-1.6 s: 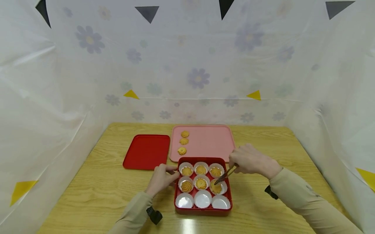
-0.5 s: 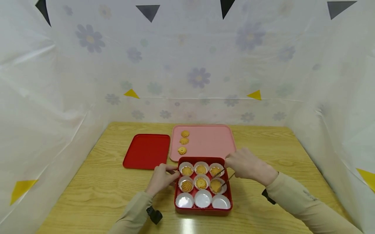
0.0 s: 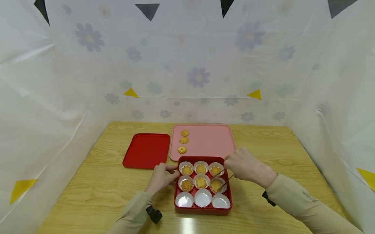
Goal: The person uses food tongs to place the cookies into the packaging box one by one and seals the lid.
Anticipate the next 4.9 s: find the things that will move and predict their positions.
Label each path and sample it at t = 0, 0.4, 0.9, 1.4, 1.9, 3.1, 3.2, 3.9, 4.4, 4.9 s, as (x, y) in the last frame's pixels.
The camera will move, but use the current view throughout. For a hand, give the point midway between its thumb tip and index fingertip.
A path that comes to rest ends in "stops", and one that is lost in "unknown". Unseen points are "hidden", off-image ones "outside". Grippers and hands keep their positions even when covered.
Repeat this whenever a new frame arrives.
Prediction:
right hand: (236, 171) (236, 174) (236, 168) (237, 174) (235, 180) (237, 177) (236, 176) (235, 178) (235, 172) (233, 171)

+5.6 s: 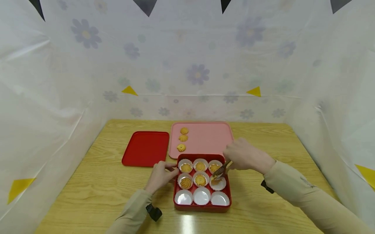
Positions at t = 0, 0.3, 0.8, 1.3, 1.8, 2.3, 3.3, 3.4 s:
metal food tongs: (223, 169) (223, 170) (225, 170) (225, 172) (228, 174) (227, 164) (202, 144) (201, 144)
right hand: (233, 168) (235, 169) (237, 168) (238, 170) (239, 173) (233, 166) (208, 150) (207, 149)

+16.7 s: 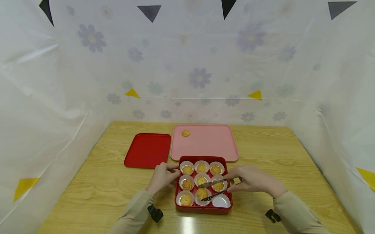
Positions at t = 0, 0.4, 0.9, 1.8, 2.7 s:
metal food tongs: (218, 188) (218, 189) (217, 189) (217, 165) hidden
right hand: (226, 187) (224, 187) (225, 188) (226, 169) unknown

